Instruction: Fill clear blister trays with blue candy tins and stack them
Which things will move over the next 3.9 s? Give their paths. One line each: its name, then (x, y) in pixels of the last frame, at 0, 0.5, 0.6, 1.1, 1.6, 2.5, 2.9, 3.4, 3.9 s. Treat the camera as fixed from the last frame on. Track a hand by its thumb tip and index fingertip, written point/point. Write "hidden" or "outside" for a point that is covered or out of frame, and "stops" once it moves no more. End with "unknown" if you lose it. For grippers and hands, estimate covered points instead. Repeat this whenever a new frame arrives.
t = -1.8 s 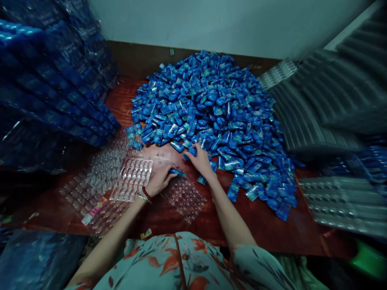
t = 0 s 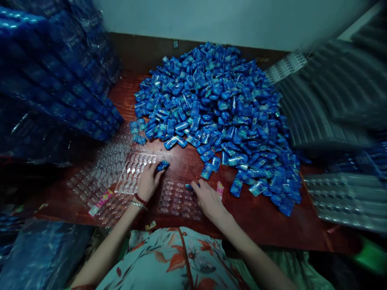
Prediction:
blue candy tin: (162, 166) (160, 150) (160, 150) (160, 150) (160, 150) (161, 155) (161, 158) (167, 186) hidden
blue candy tin: hidden hidden hidden (181, 148) (177, 183) stops
blue candy tin: (207, 171) (207, 171) (207, 171) (207, 171) (207, 171) (207, 172) (209, 180) (199, 190) (188, 194)
left hand: (163, 170)/(163, 162) (179, 145)/(178, 141) (184, 146)/(182, 140) (178, 152)/(180, 147) (166, 186)/(175, 182) (164, 152)/(158, 146) (161, 157)/(157, 154) (165, 189)/(170, 183) (171, 192)/(179, 186)
right hand: (202, 192)/(192, 186) (199, 190)/(189, 177) (196, 188)/(190, 180) (196, 186)/(191, 179) (198, 188)/(187, 181) (209, 171)/(217, 175) (212, 182)/(215, 180) (202, 196)/(202, 182) (189, 195)/(185, 190)

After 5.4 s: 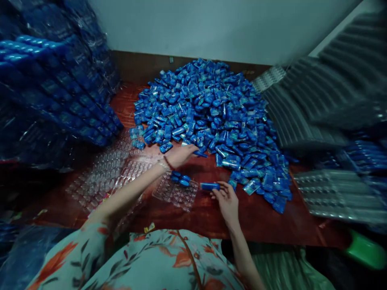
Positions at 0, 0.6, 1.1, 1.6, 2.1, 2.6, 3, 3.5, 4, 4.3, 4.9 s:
blue candy tin: (199, 152) (170, 189) (177, 184) (180, 182) (181, 179) stops
blue candy tin: (209, 186) (181, 187) (185, 185) (191, 181) stops
blue candy tin: (166, 147) (166, 147) (166, 147) (166, 147) (167, 151) (172, 187) (175, 187) (178, 186) (181, 185) stops
blue candy tin: hidden hidden (199, 151) (199, 151) (201, 163) (186, 191) (188, 190) (189, 190) (191, 187) stops
blue candy tin: hidden hidden hidden hidden hidden (186, 146) (186, 146) (186, 146) (174, 153) (165, 158) (182, 193)
blue candy tin: hidden hidden hidden hidden hidden (204, 152) (204, 152) (204, 152) (200, 151) (215, 174) (192, 195)
left hand: (198, 156)/(202, 154) (167, 193)/(173, 187) (171, 191)/(177, 186) (177, 183)/(180, 175) (165, 155)/(166, 152) (165, 191)/(169, 185) (173, 197)/(178, 194) (179, 192)/(184, 184) (188, 148)/(191, 147) (167, 161)/(168, 157) (174, 199)/(180, 195)
right hand: (215, 186)/(219, 182) (194, 193)/(183, 190) (190, 193)/(182, 186) (204, 177)/(195, 169) (205, 167)/(202, 163) (198, 201)/(189, 194) (189, 198)/(183, 198) (193, 199)/(188, 191) (199, 153)/(200, 148) (208, 177)/(212, 174) (198, 201)/(191, 198)

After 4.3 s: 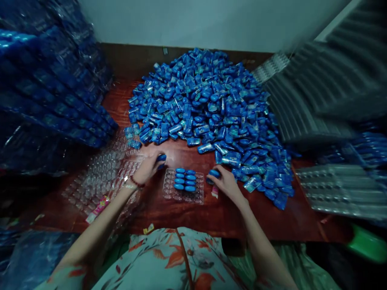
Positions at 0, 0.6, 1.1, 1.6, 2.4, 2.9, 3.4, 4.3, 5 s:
blue candy tin: (161, 158) (179, 195) (178, 192) stops
blue candy tin: (214, 173) (190, 197) (188, 193) stops
blue candy tin: hidden hidden hidden hidden (168, 199) (174, 198) (173, 196) hidden (177, 195)
blue candy tin: hidden (231, 185) (231, 185) (217, 184) (197, 200) (203, 209) (201, 212) hidden (188, 194)
left hand: (163, 161)/(165, 156) (173, 200)/(178, 196) (178, 202)/(183, 197) (147, 138)/(142, 134) (167, 199)/(163, 195) (166, 204)/(176, 198) (165, 206)/(175, 197) (175, 206)/(178, 207) (165, 155)/(167, 150)
right hand: (208, 175)/(211, 171) (197, 201)/(190, 197) (193, 201)/(190, 190) (217, 182)/(222, 184) (199, 203)/(199, 195) (207, 212)/(207, 204) (206, 214)/(205, 203) (186, 205)/(181, 202) (234, 163)/(238, 155)

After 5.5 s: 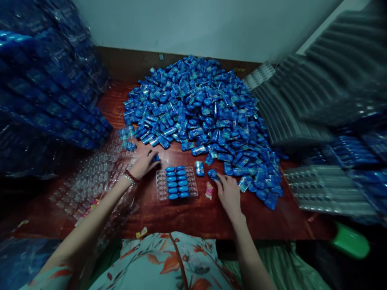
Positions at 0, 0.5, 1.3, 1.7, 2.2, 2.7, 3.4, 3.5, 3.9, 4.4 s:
blue candy tin: (155, 158) (155, 171) (152, 169) (153, 169) (160, 171) (160, 171) hidden hidden hidden (159, 172)
blue candy tin: (200, 168) (202, 175) (205, 187) (211, 187) (207, 190) (207, 190) hidden hidden hidden hidden
blue candy tin: (213, 174) (214, 174) (215, 175) (215, 175) (217, 177) (207, 172) hidden hidden hidden (189, 175)
left hand: (160, 162)/(160, 155) (155, 172)/(155, 167) (147, 166)/(149, 165) (151, 172)/(153, 165) (151, 175)/(162, 171) (152, 172)/(162, 171) (156, 174)/(161, 175) (159, 176)/(161, 176) (157, 173)/(162, 175) (158, 149)/(160, 145)
right hand: (216, 180)/(216, 174) (203, 172)/(199, 161) (211, 186)/(211, 182) (212, 189)/(213, 186) (221, 180)/(223, 177) (205, 174)/(209, 163) (193, 176)/(186, 174) stops

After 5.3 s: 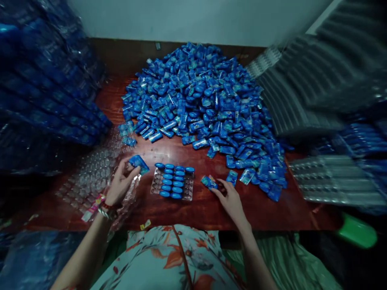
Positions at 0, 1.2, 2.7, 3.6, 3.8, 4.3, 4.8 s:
blue candy tin: (209, 183) (187, 179) (186, 171) stops
blue candy tin: (138, 164) (157, 173) (158, 170) stops
blue candy tin: hidden (154, 137) (155, 143) (158, 180) (158, 180) (159, 178) (160, 175)
blue candy tin: hidden hidden (207, 157) (192, 182) (191, 183) (190, 179) (192, 176)
left hand: (139, 168)/(136, 160) (153, 178)/(161, 173) (154, 144)/(154, 144) (151, 181)/(162, 177) (152, 183)/(160, 177) (159, 175)/(153, 174) (151, 149)/(150, 147)
right hand: (214, 188)/(216, 181) (198, 182)/(190, 176) (206, 161)/(203, 154) (194, 184)/(187, 184) (192, 185)/(186, 184) (196, 182)/(185, 179) (210, 161)/(209, 153)

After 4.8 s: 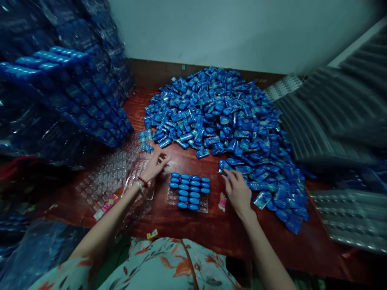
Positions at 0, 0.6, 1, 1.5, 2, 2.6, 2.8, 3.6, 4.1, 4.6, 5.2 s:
blue candy tin: hidden (167, 153) (155, 181) (173, 191) (173, 189) (177, 188) stops
blue candy tin: (225, 168) (220, 199) (209, 198) (205, 198) (206, 194) stops
blue candy tin: hidden (203, 153) (203, 153) (203, 153) (203, 153) (205, 153) (200, 160) (172, 196) (176, 192) stops
blue candy tin: hidden (222, 166) (222, 166) (222, 166) (222, 166) (219, 167) (228, 181) (206, 202) (208, 199) stops
blue candy tin: hidden hidden hidden hidden hidden hidden hidden hidden (184, 144) (185, 142) (165, 161)
blue candy tin: hidden hidden hidden hidden hidden hidden hidden (234, 185) (234, 185) (224, 187) (223, 211)
left hand: (168, 158)/(167, 156) (166, 156)/(166, 149) (155, 183)/(151, 180) (166, 195)/(173, 189) (166, 195)/(175, 191) (203, 157)/(202, 152) unknown
right hand: (224, 178)/(224, 169) (223, 198)/(223, 193) (213, 203)/(206, 196) (211, 203)/(204, 196) (206, 202)/(201, 192) (217, 169)/(221, 165) (224, 183)/(226, 177) (212, 205)/(205, 204) (215, 202)/(212, 194) (227, 192)/(226, 189) (222, 211)/(223, 202)

